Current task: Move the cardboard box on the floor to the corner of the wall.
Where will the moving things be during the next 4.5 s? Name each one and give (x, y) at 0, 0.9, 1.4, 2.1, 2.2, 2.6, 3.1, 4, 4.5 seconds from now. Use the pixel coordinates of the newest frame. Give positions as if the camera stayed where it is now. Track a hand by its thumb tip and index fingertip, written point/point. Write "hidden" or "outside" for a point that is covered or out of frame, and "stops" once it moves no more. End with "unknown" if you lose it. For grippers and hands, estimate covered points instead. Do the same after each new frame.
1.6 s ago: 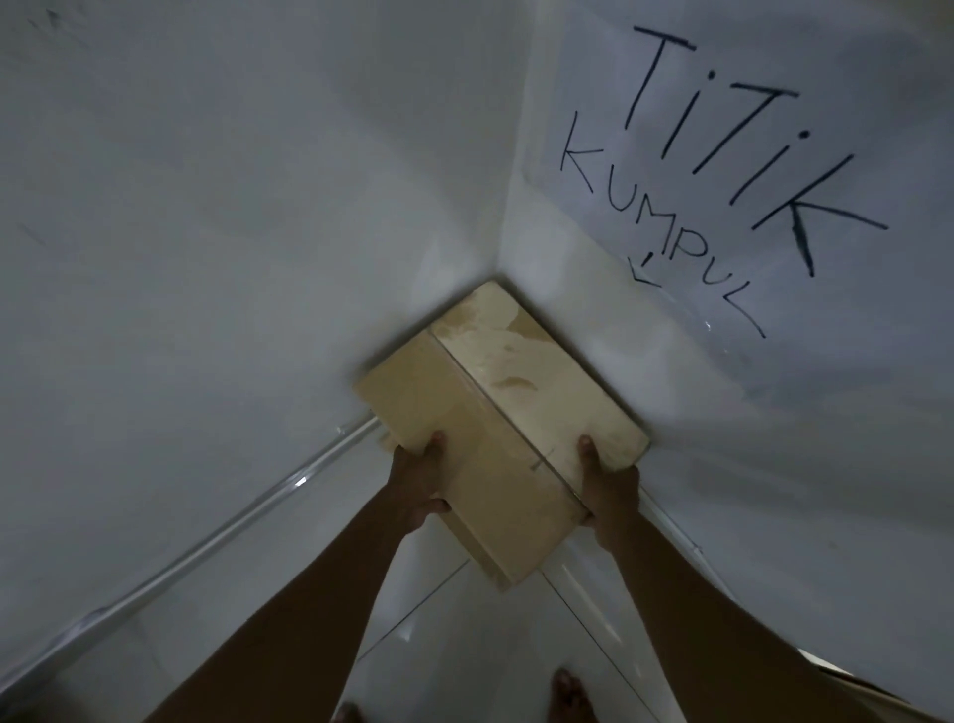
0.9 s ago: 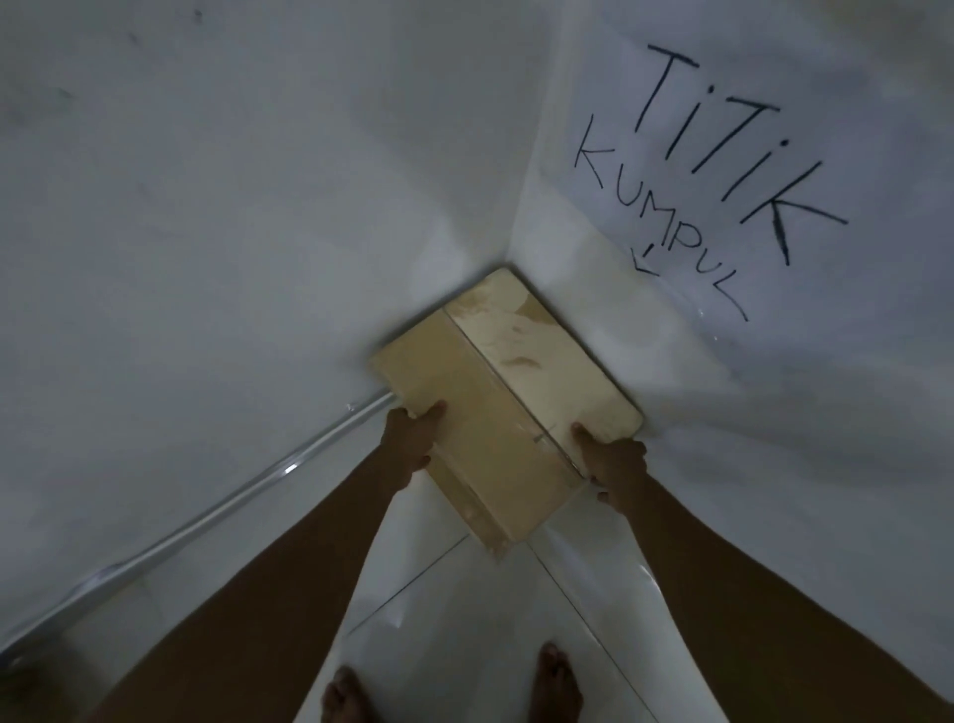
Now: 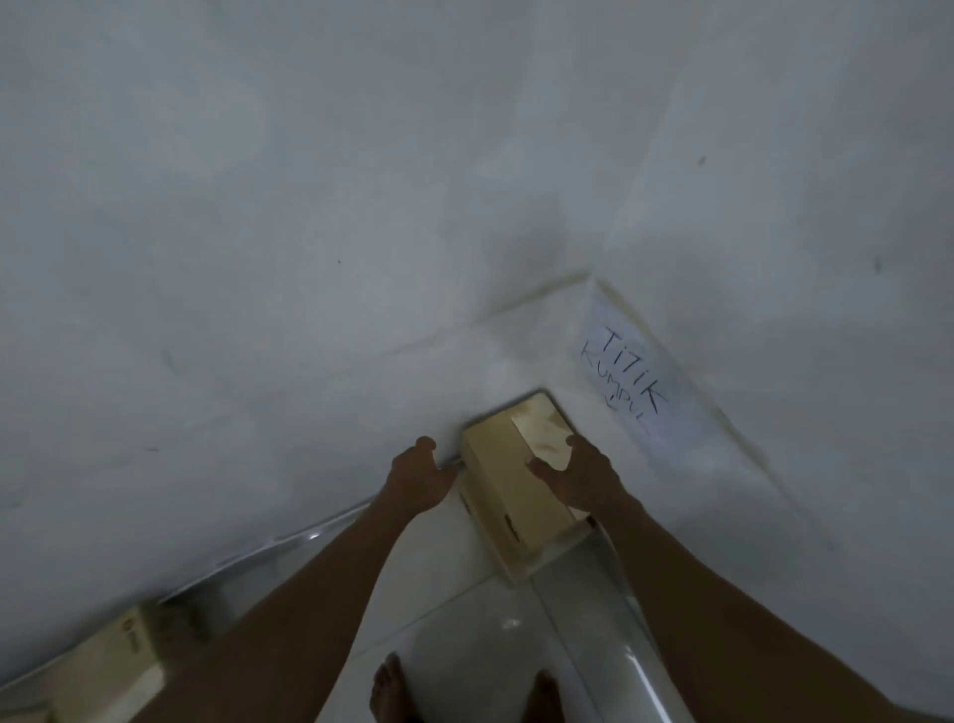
brown cardboard box with clear tape: (112, 666) (112, 666) (112, 666) (112, 666) (112, 666) (112, 666) (112, 666) (112, 666) (121, 711)
left hand: (456, 463)/(428, 444) (328, 516)/(291, 486) (226, 693)/(180, 655) outside outside outside outside outside outside
right hand: (523, 458)/(571, 439) (403, 488)/(458, 421) (305, 646)/(363, 529) outside outside outside outside outside/(149, 672) (118, 710)/(164, 655)

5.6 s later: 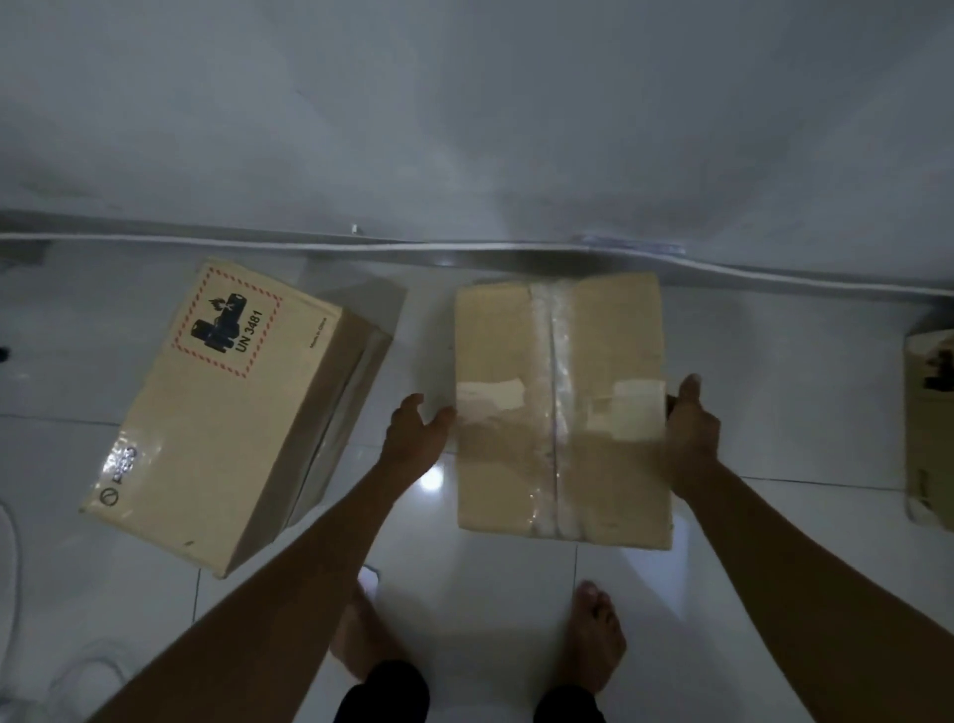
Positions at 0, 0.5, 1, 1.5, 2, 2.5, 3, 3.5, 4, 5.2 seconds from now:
brown cardboard box with clear tape: (562, 408) (535, 434) (527, 431) (571, 499) outside hidden hidden hidden hidden hidden
left hand: (454, 404)/(421, 392) (479, 409)/(458, 408) (467, 416)/(448, 414) (501, 490)/(474, 474) unknown
right hand: (689, 377)/(650, 404) (632, 410)/(598, 433) (619, 407)/(599, 412) (726, 503)/(713, 488) unknown

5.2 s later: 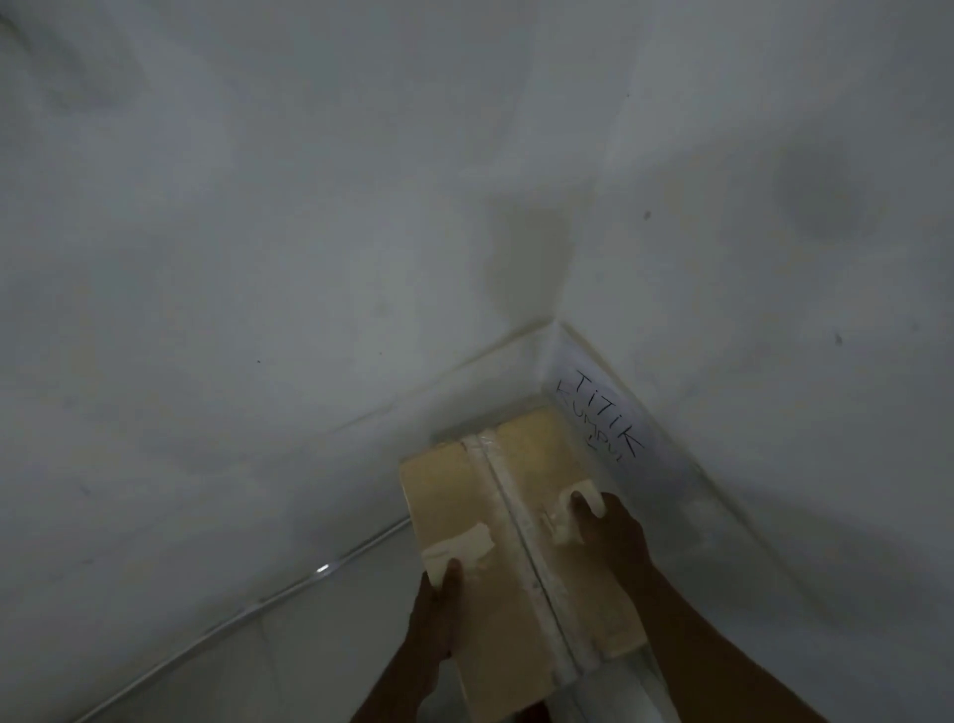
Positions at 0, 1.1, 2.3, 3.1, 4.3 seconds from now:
brown cardboard box with clear tape: (522, 555) (519, 508) (527, 489) stops
left hand: (455, 562)/(452, 557) (480, 509)/(480, 508) (443, 524)/(425, 524) (338, 597)/(307, 580) outside
right hand: (575, 495)/(594, 498) (532, 494)/(582, 450) (528, 490)/(559, 450) (446, 529)/(483, 468) outside/(242, 700)

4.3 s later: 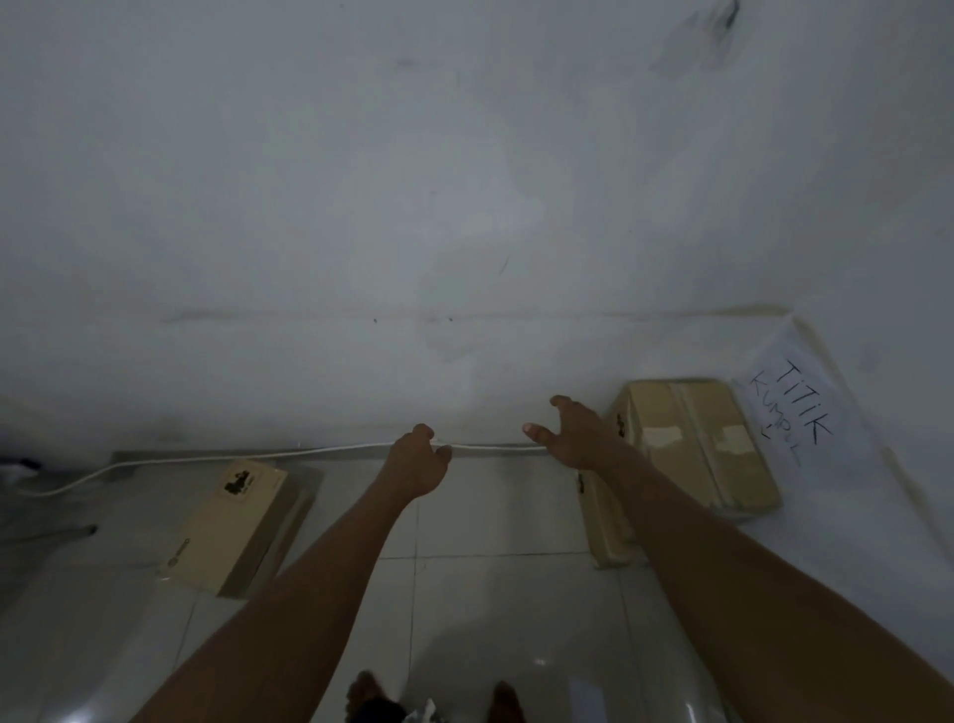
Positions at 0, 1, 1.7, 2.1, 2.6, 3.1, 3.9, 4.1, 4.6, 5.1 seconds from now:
pale cardboard box with stained top: (236, 528) (236, 528) (236, 528) (236, 528) (236, 528) (280, 545) (331, 556) (336, 559) (337, 560) (319, 539)
left hand: (446, 446)/(427, 437) (119, 471)/(117, 477) (100, 465)/(98, 468) (137, 489)/(135, 489) (201, 517)/(186, 512) (242, 532)/(226, 527) (258, 529)/(251, 525) (276, 532)/(260, 529) (279, 538)/(279, 538) (241, 515)/(246, 518)
right hand: (524, 426)/(555, 397) (243, 443)/(297, 415) (232, 437)/(282, 421) (232, 470)/(275, 458) (256, 509)/(291, 495) (279, 516)/(300, 520) (346, 515)/(360, 533) (358, 523)/(380, 541) (355, 531)/(370, 543) (335, 498)/(356, 520)

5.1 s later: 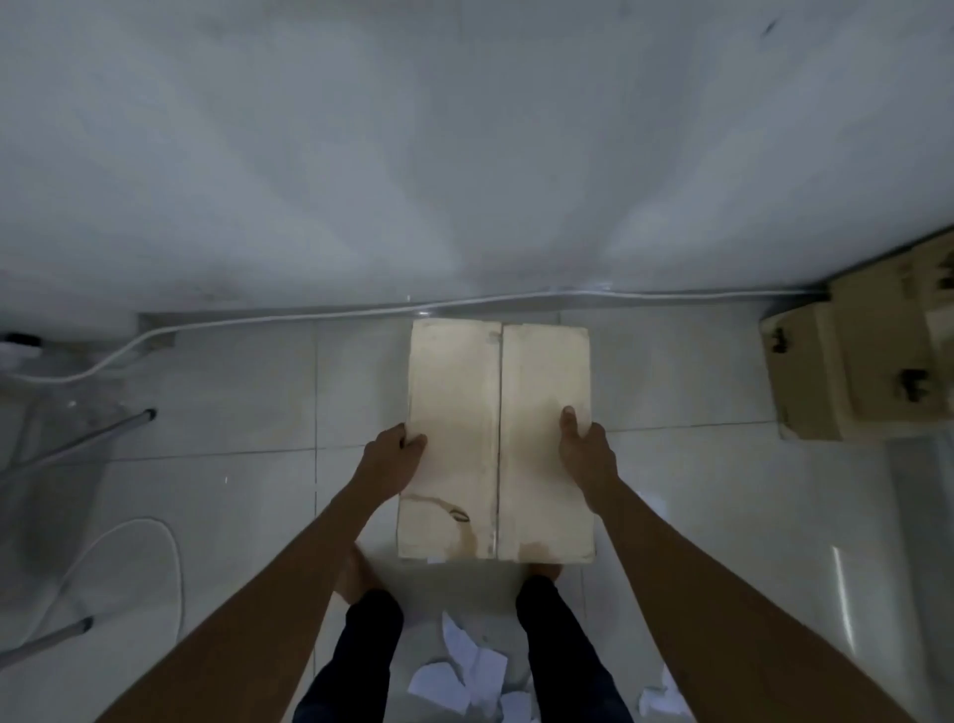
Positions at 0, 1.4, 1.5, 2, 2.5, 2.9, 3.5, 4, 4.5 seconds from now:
pale cardboard box with stained top: (498, 440) (662, 436) (701, 424) outside outside outside outside outside outside
left hand: (421, 434)/(417, 432) (480, 286)/(419, 260) (535, 268)/(465, 242) outside/(866, 249) outside outside outside outside outside
right hand: (567, 406)/(582, 428) (917, 305)/(876, 382) outside/(919, 380) outside outside outside outside outside outside

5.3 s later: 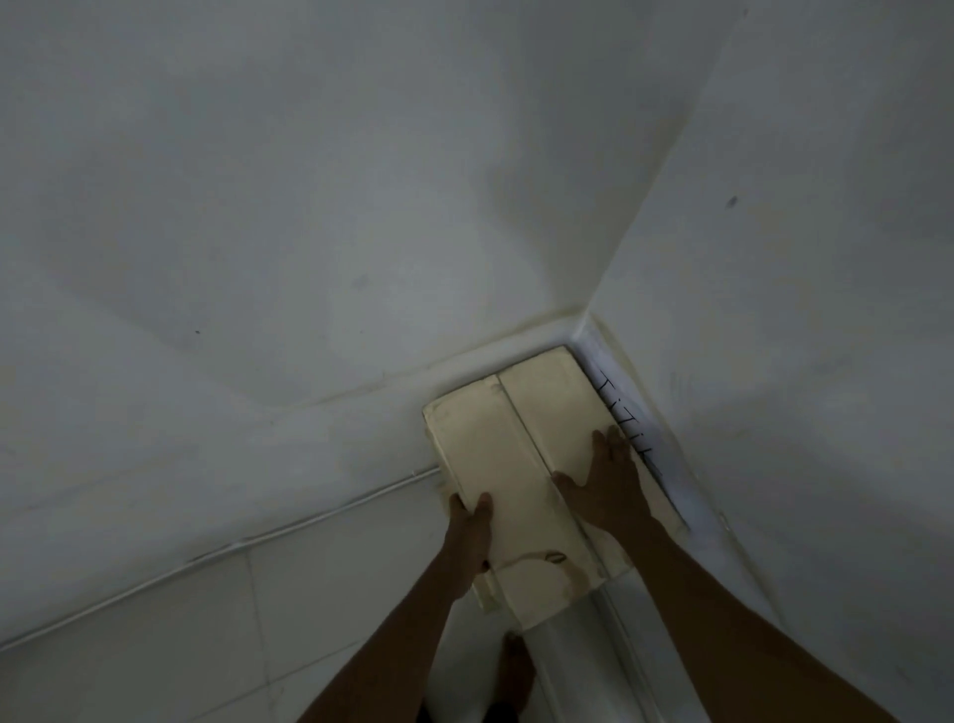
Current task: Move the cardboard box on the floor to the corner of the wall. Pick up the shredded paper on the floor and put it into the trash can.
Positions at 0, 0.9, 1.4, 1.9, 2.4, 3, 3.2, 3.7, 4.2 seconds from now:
left hand: (489, 487)/(475, 489) (369, 568)/(349, 549) outside/(263, 714) outside outside outside outside outside outside
right hand: (554, 471)/(601, 427) (436, 522)/(463, 456) (340, 685)/(375, 589) outside outside outside outside outside outside

